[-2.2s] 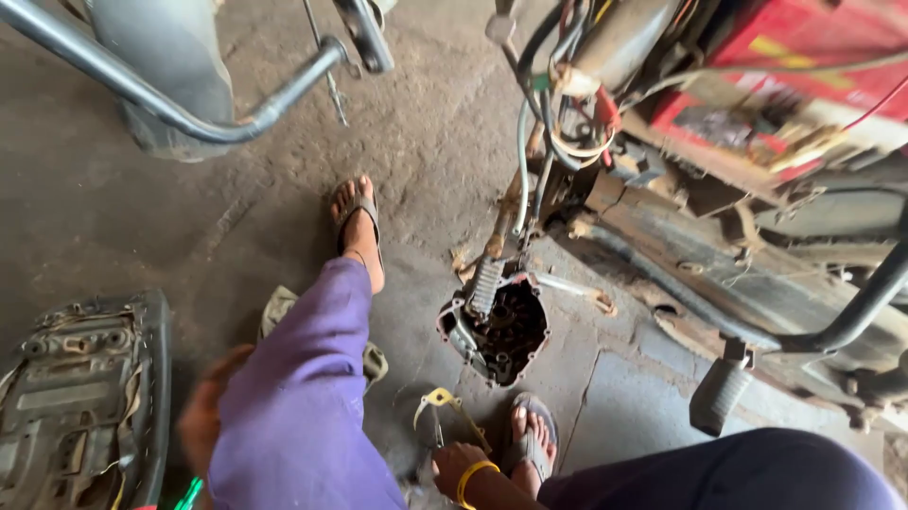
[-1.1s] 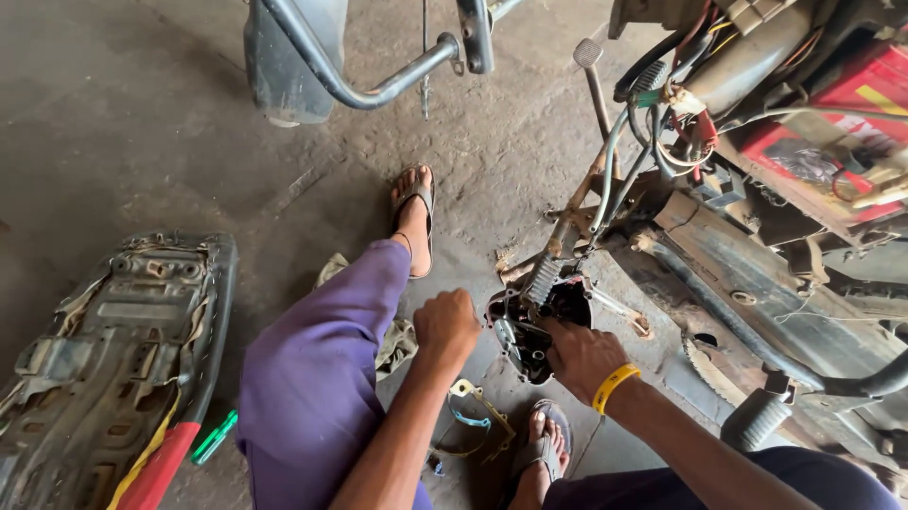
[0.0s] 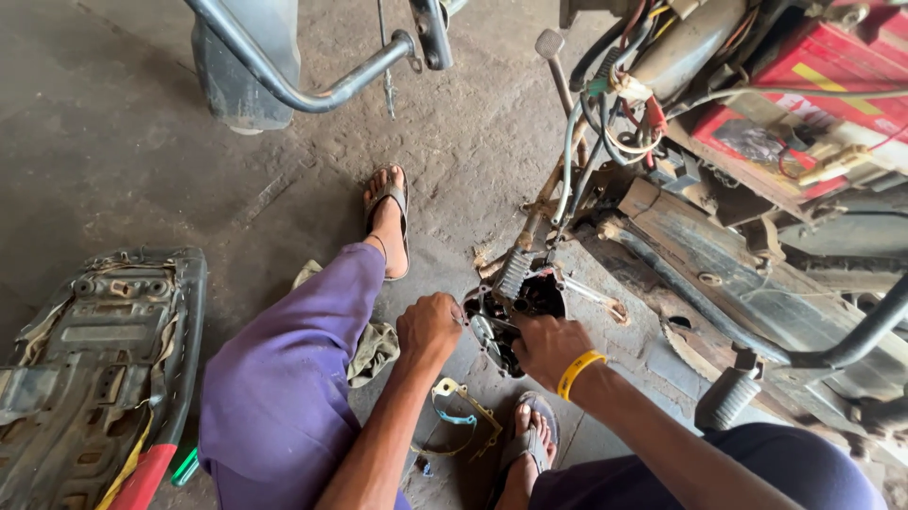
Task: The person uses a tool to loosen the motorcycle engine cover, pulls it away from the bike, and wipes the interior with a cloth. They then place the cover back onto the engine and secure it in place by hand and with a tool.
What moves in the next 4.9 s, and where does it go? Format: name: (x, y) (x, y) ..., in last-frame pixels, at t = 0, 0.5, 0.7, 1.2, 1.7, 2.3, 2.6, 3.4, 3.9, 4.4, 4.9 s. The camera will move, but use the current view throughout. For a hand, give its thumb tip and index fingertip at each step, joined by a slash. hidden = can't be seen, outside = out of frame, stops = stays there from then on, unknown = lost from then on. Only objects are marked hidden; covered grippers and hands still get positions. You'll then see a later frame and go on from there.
thin metal scraper blade: (497, 322) (499, 328) (500, 331) (491, 316) (490, 314) (490, 306) stops
left hand: (448, 321)/(459, 314) (448, 322)/(455, 320) (449, 319)/(456, 315) (456, 322)/(448, 304) (461, 318)/(449, 303) (467, 303)/(450, 303) (467, 297)/(453, 295) (460, 300)/(445, 296) (460, 297)/(447, 297) (461, 295)/(449, 300) (463, 295)/(449, 310)
right hand: (520, 337)/(522, 323) (525, 343)/(519, 327) (519, 341)/(520, 333) (513, 333)/(513, 311) (514, 328)/(514, 315) (514, 323)/(514, 309) (517, 321)/(516, 307) (513, 323)/(512, 312) (513, 321)/(513, 310) stops

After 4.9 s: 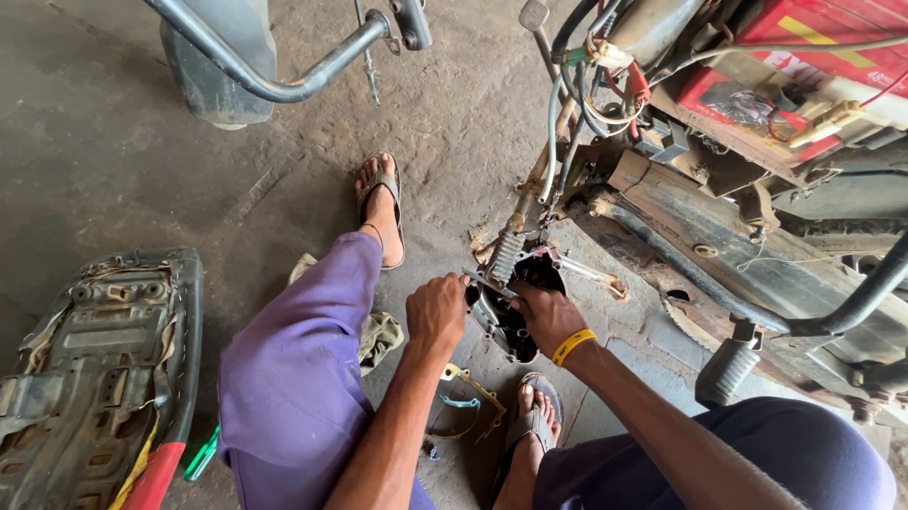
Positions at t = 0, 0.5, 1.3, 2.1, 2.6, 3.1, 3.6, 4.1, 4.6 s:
thin metal scraper blade: (492, 285) (495, 286) (496, 281) (534, 295) (541, 302) (535, 312) (521, 314) (520, 318) (532, 309)
left hand: (462, 280)/(449, 296) (471, 281)/(452, 296) (479, 273)/(457, 305) (475, 270)/(456, 260) (474, 263)/(466, 248) (510, 238)/(517, 221) (516, 243)/(518, 225) (515, 236)/(513, 224) (519, 233)/(510, 229)
right hand: (519, 300)/(512, 286) (515, 302)/(512, 292) (522, 298)/(516, 282) (553, 302)/(552, 299) (562, 309)/(557, 301) (563, 320)/(560, 314) (543, 322)/(535, 308) (543, 331)/(543, 324) (555, 324)/(549, 317)

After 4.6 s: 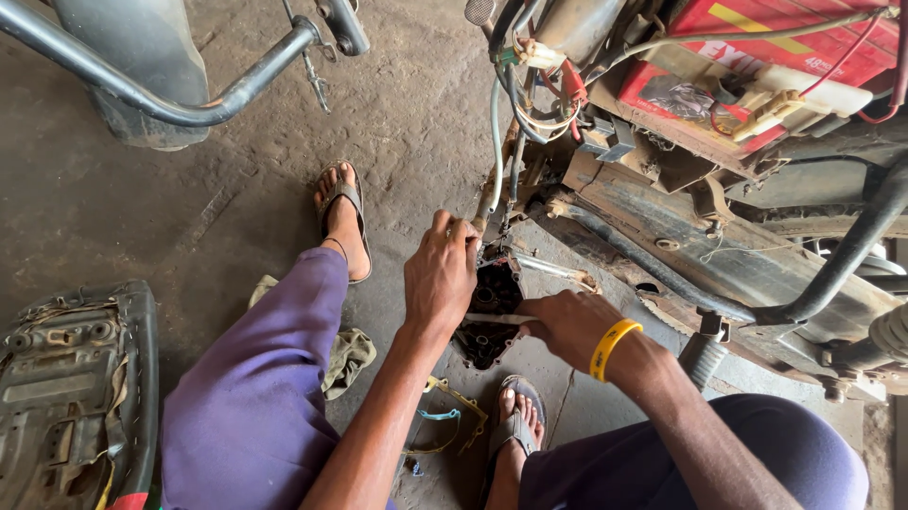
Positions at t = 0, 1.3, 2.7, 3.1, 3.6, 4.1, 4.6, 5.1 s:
thin metal scraper blade: (498, 319) (516, 277) (516, 269) (515, 263) (508, 271) (517, 259) (507, 267) (521, 259)
left hand: (479, 242)/(469, 239) (482, 281)/(472, 226) (495, 266)/(472, 223) (499, 266)/(472, 224) (496, 269)/(472, 225) stops
right hand: (521, 333)/(516, 325) (532, 283)/(542, 279) (532, 282)/(540, 280) (536, 279)/(537, 286) (524, 287)/(529, 288) (534, 277)/(535, 281) (525, 284)/(528, 284) (534, 280)/(536, 279)

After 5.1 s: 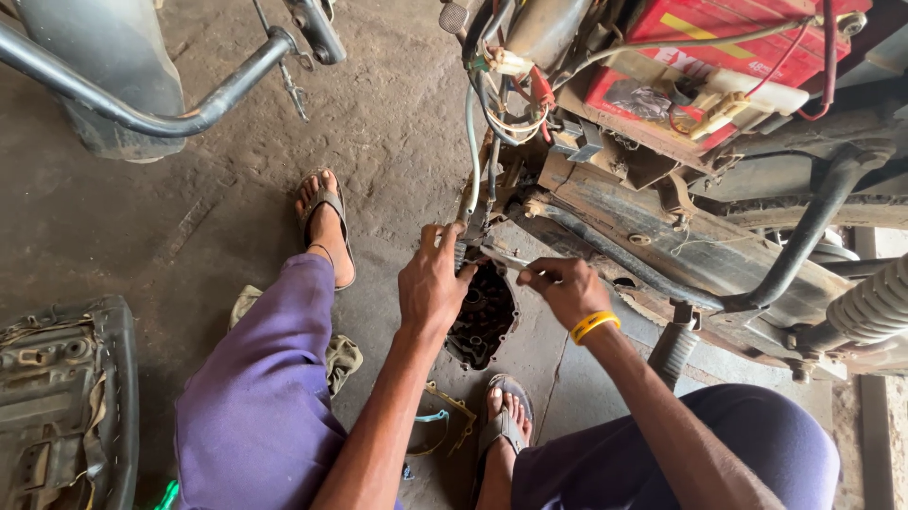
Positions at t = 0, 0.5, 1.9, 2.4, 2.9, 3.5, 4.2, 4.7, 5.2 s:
metal engine cover with stator coil: (480, 312) (468, 318) (520, 317) (520, 317) (520, 317) (474, 316) (553, 390) (487, 294) (458, 244)
thin metal scraper blade: (505, 259) (552, 277) (572, 281) outside (669, 428) (505, 315) (579, 340) (528, 288) (542, 230)
olive green cloth: (342, 360) (342, 360) (84, 499) (209, 469) (313, 445) (313, 445) hidden hidden hidden
left hand: (474, 269)/(459, 227) (469, 279)/(449, 225) (20, 470)/(18, 447) unknown
right hand: (518, 279)/(521, 278) (560, 260)/(557, 258) (550, 280)/(541, 282) outside unknown

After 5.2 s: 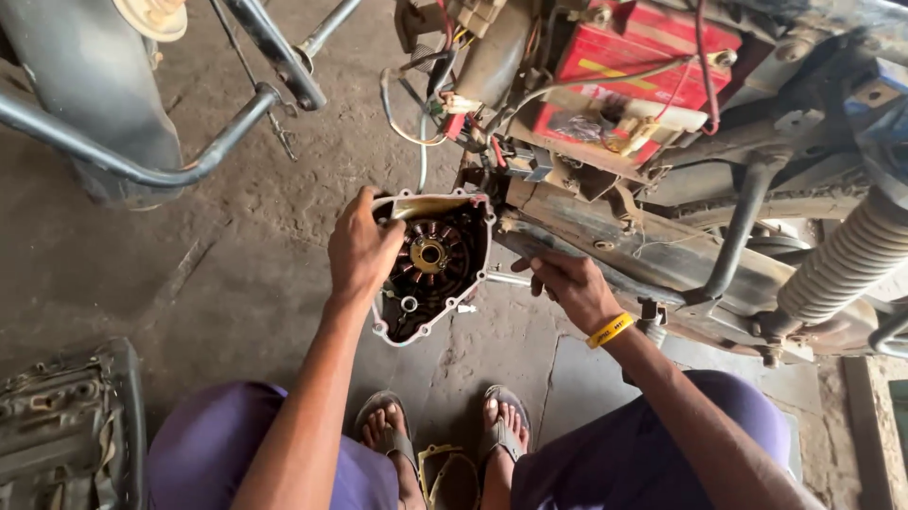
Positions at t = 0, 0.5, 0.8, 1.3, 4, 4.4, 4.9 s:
metal engine cover with stator coil: (430, 264) (431, 255) (435, 258) (436, 271) (454, 276) stops
thin metal scraper blade: (508, 246) (506, 228) (495, 242) (514, 223) hidden hidden hidden
olive green cloth: hidden hidden hidden hidden (8, 161) (291, 231) (401, 225)
left hand: (394, 220)/(382, 198) (416, 215)/(380, 179) (405, 218)/(387, 178) (417, 220)/(385, 169) outside (269, 204)/(247, 156) (396, 233)/(391, 183)
right hand: (532, 266)/(518, 269) (515, 249)/(507, 242) (513, 251)/(505, 252) (522, 232)/(514, 245) (598, 380)/(581, 372) (521, 265)/(530, 249) (504, 250)/(511, 253)

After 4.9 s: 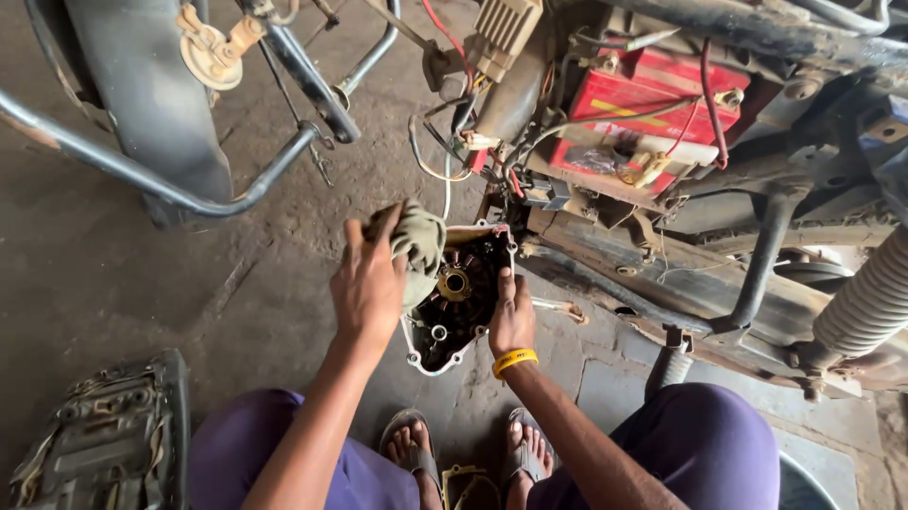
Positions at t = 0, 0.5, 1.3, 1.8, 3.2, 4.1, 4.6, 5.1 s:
metal engine cover with stator coil: (455, 293) (451, 295) (437, 274) (422, 279) (426, 278) (428, 281) (420, 280) (429, 279)
olive green cloth: (414, 248) (453, 425) (456, 458) (448, 453) (446, 371) (492, 286) (462, 243) (491, 392)
left hand: (407, 255)/(402, 210) (436, 460)/(443, 389) (415, 235)/(407, 232) (412, 256)/(402, 225) (399, 259)/(395, 230) (400, 263)/(404, 236) stops
right hand: (511, 270)/(520, 273) (505, 275)/(516, 273) (499, 331)/(490, 343) (437, 492)/(423, 443) (426, 398)/(417, 375) (498, 283)/(507, 249) (459, 275)/(455, 231) (537, 409)/(521, 390)

